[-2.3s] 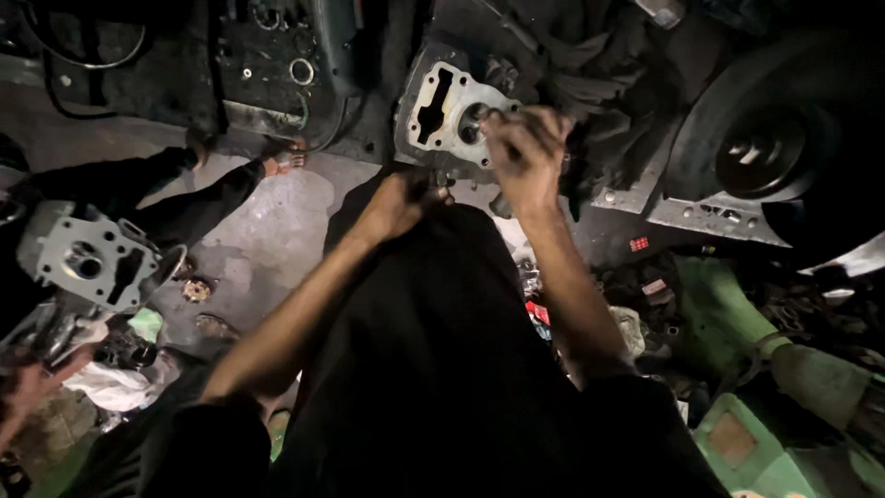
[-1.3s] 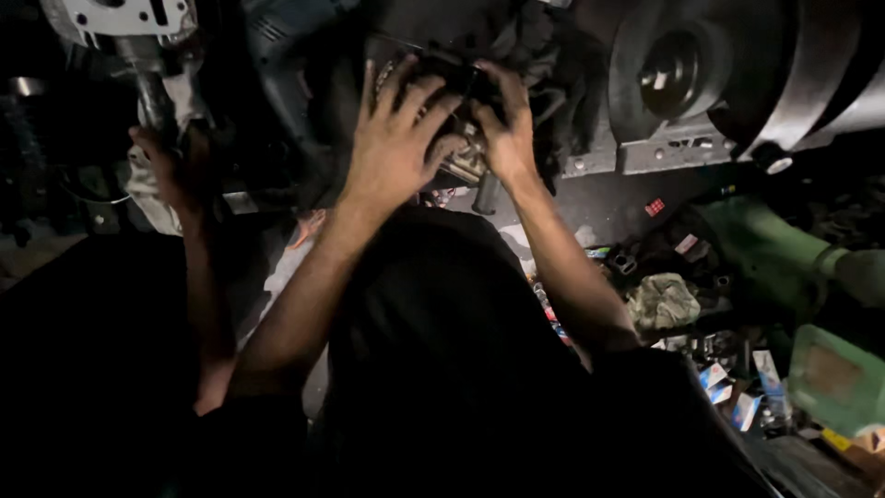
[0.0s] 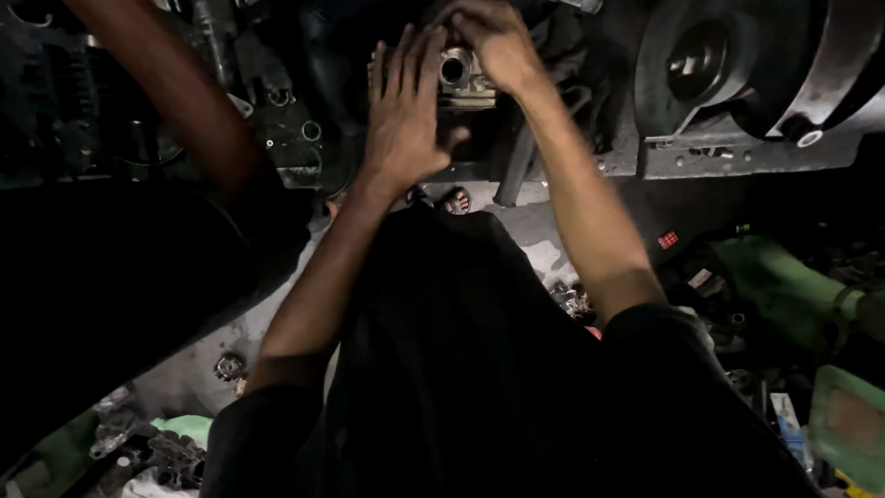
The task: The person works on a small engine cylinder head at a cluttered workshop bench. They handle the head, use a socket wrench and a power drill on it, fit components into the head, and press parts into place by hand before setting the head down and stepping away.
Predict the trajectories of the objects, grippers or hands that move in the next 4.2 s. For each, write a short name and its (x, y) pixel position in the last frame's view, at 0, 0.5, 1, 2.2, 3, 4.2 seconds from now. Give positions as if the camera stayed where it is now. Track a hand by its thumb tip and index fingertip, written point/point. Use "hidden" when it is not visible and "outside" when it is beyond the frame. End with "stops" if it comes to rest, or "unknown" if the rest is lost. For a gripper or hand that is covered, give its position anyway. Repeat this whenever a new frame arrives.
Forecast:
small engine cylinder head with dark fins: (440, 72) (441, 75) (441, 72) (447, 92) (443, 93) (442, 129)
left hand: (463, 129)/(435, 33) (467, 122)/(432, 34) (449, 121)/(437, 33) (472, 147)/(460, 54) (454, 150)/(456, 58) (416, 139)/(406, 130)
right hand: (453, 16)/(438, 16) (452, 8)/(435, 6) (458, 4)/(441, 2) (484, 25)/(472, 20) (488, 21)/(478, 23) (465, 122)/(461, 114)

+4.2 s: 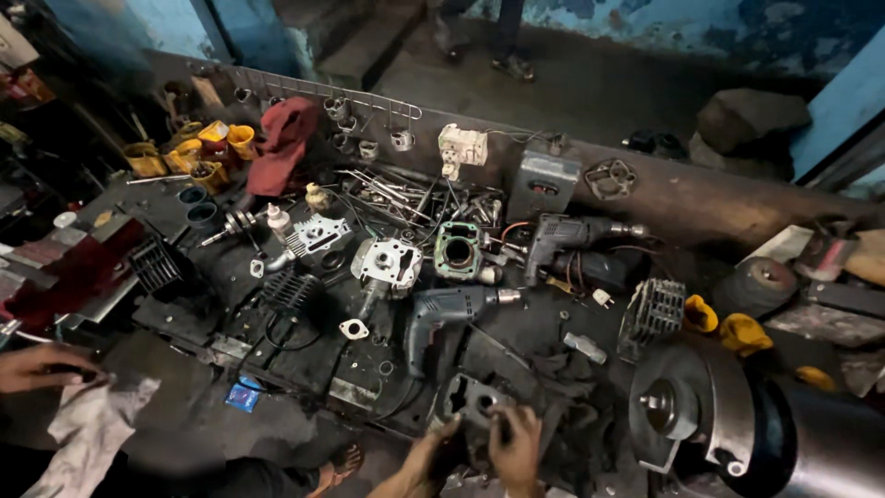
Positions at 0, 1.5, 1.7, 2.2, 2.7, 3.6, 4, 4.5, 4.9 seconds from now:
thin steel engine valve: hidden (557, 436) (524, 452) (476, 416) (367, 419) hidden hidden hidden (501, 427)
left hand: (452, 415)/(447, 409) (459, 440)/(466, 442) (476, 452)/(482, 456) outside (364, 432)/(373, 431) (257, 318)/(257, 305) (302, 346)/(303, 340) (318, 343)/(310, 324) (463, 448)/(457, 445)
right hand: (494, 416)/(492, 409) (570, 407)/(565, 392) (540, 428)/(535, 418) (490, 412)/(485, 406) (371, 412)/(365, 395) (198, 232)/(197, 221) (201, 213)/(185, 204) (418, 206)/(363, 214) (589, 399)/(515, 357)

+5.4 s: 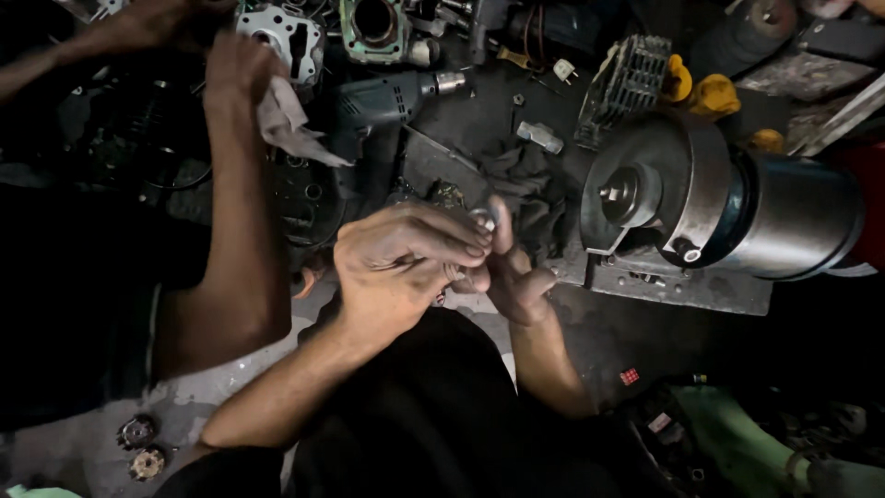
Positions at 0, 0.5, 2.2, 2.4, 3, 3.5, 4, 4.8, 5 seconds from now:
thin steel engine valve: (481, 224) (460, 213) hidden hidden hidden hidden hidden (428, 249) (428, 252)
left hand: (468, 256)/(463, 256) (467, 248)/(431, 248) (299, 335)/(303, 340) (270, 285)/(278, 290) (316, 116)/(351, 116) (319, 93)/(320, 70) (300, 373)/(312, 347) (375, 299)/(367, 290) (389, 280)/(384, 288)
right hand: (550, 270)/(494, 202) (508, 303)/(490, 197) outside outside outside outside (373, 260)/(369, 255) (436, 250)/(451, 238) (431, 254)/(442, 237)

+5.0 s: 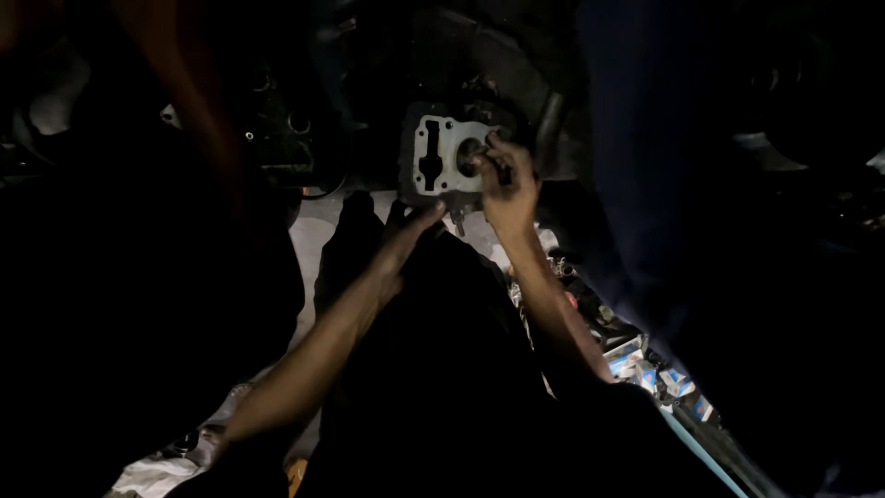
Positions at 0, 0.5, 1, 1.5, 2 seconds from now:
left hand: (441, 210)/(426, 207) (440, 191)/(449, 185) (423, 215)/(426, 219) (597, 231)/(573, 222) (491, 353)/(489, 341)
right hand: (477, 162)/(490, 140) (480, 179)/(480, 146) (443, 198)/(468, 157) (463, 307)/(484, 306) (370, 368)/(366, 365)

